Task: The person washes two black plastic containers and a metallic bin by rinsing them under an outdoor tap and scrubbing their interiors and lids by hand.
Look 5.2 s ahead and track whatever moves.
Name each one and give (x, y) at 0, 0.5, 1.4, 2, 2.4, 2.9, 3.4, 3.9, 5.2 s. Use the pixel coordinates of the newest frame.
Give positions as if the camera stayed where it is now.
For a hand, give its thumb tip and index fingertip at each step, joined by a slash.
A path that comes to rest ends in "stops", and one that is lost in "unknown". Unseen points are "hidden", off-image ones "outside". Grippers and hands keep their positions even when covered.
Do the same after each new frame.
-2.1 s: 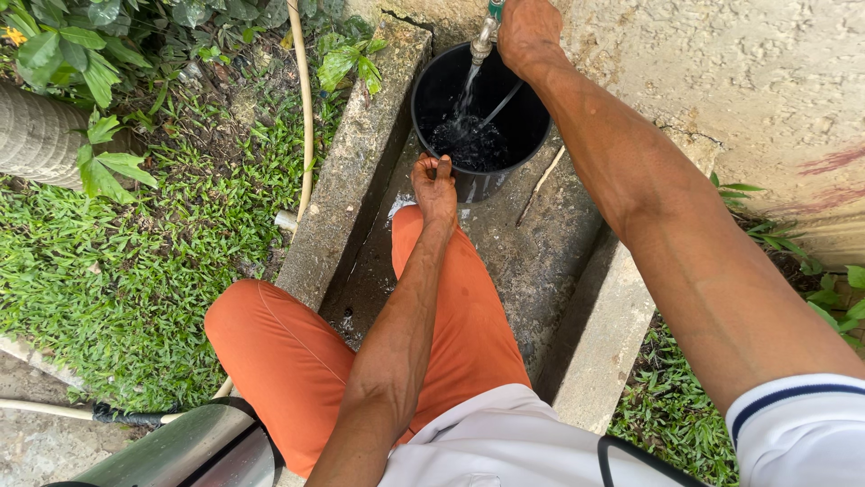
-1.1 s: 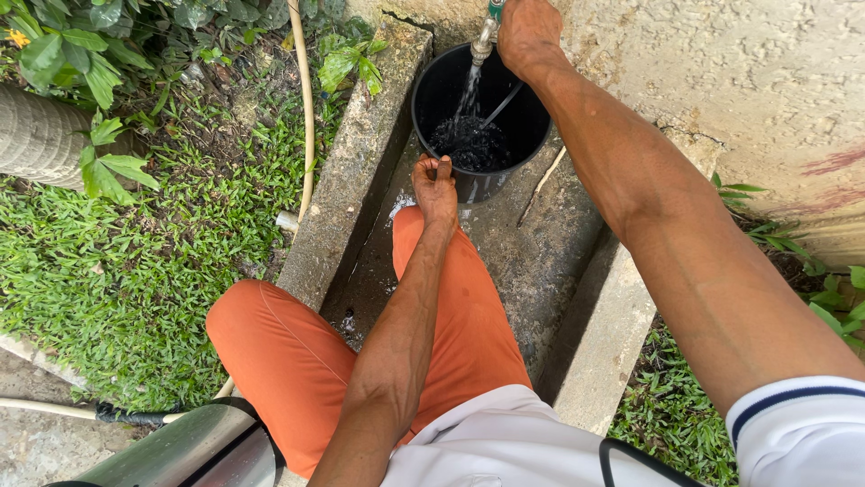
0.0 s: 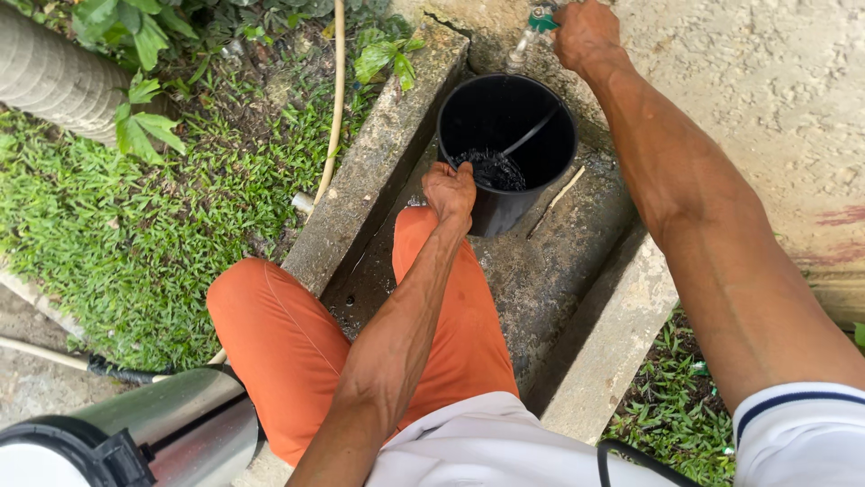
black plastic bucket: (506, 146) (467, 115) (380, 111) (378, 120) (355, 118) (355, 100) (369, 104) (355, 108) (361, 105)
green tap lever: (545, 22) (542, 24) (504, 18) stops
left hand: (466, 170)/(457, 184) (391, 160)/(381, 175) (304, 114)/(294, 125) (329, 87)/(312, 50) (340, 106)/(328, 75) (322, 67)/(305, 40) (356, 66)/(347, 37) (341, 59)/(324, 34) (350, 64)/(336, 36)
right hand: (561, 34)/(557, 22) (558, 31)/(551, 23) (447, 112)/(464, 87) (457, 96)/(465, 104) (360, 120)/(360, 110) (367, 169)/(363, 165) (373, 110)/(366, 92) (334, 57)/(315, 64) (303, 138)/(299, 124)

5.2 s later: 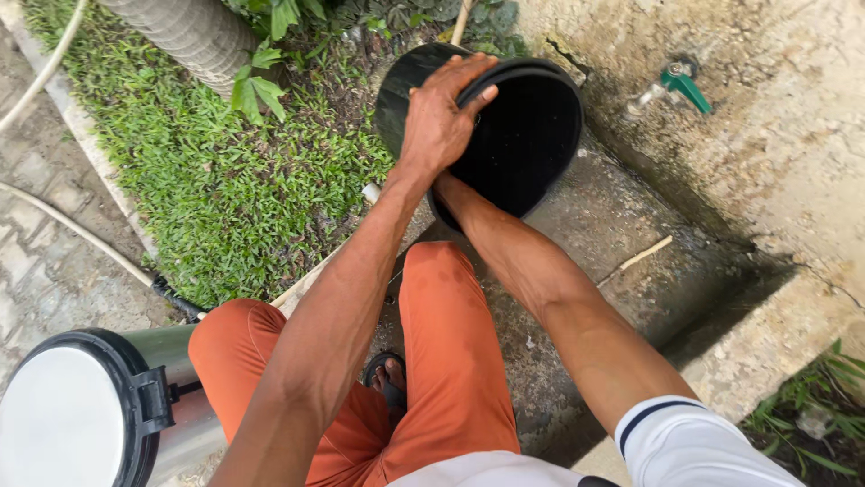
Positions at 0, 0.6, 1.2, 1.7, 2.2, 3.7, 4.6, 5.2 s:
black plastic bucket: (484, 135) (473, 118) (469, 116) (468, 102) (474, 115) (479, 119) (476, 139) (479, 135)
left hand: (487, 91)/(482, 58) (450, 63)/(445, 32) (455, 67)/(447, 39) (444, 47)/(430, 25) (458, 66)/(448, 35) (484, 71)/(474, 38) (477, 93)/(468, 58) (460, 94)/(449, 61)
right hand: (403, 139)/(403, 123) (451, 196)/(436, 188) (400, 111)/(401, 97) (485, 42)/(488, 23) (475, 130)/(472, 127) (427, 141)/(428, 125) (455, 163)/(449, 156) (472, 163)/(465, 138)

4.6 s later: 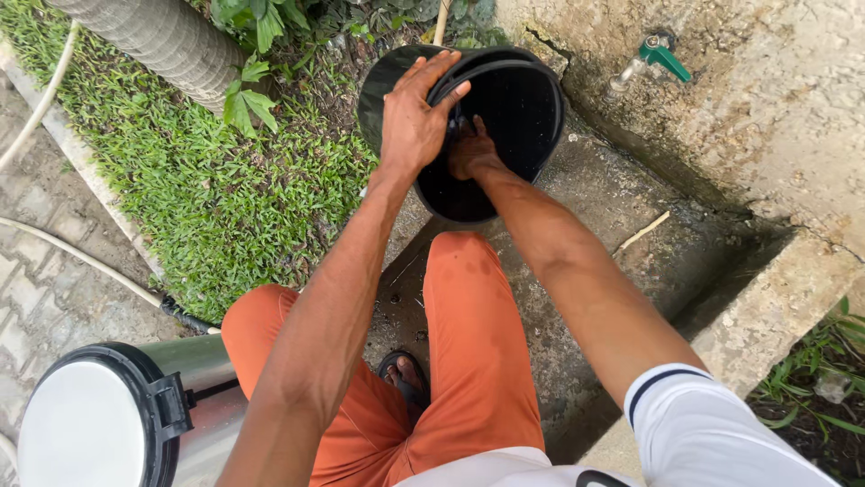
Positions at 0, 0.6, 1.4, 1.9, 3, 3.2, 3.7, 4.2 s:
black plastic bucket: (466, 130) (470, 125) (338, 115) (251, 92) (418, 82) (468, 91) (616, 130) (615, 185)
green tap lever: (665, 61) (665, 61) (665, 61) (665, 61) (665, 61) (665, 61) (713, 50) (699, 44)
left hand: (465, 83)/(454, 48) (448, 85)/(435, 52) (326, 101)/(284, 49) (350, 2)/outside outside/(389, 5) outside/(453, 16) (570, 64)/(544, 116) (586, 110)/(563, 153)
right hand: (447, 156)/(442, 149) (465, 155)/(456, 130) (385, 182)/(380, 161) (360, 107)/(360, 101) (425, 119)/(433, 97) (494, 144)/(498, 121) (732, 57)/(720, 41) (724, 51)/(706, 44)

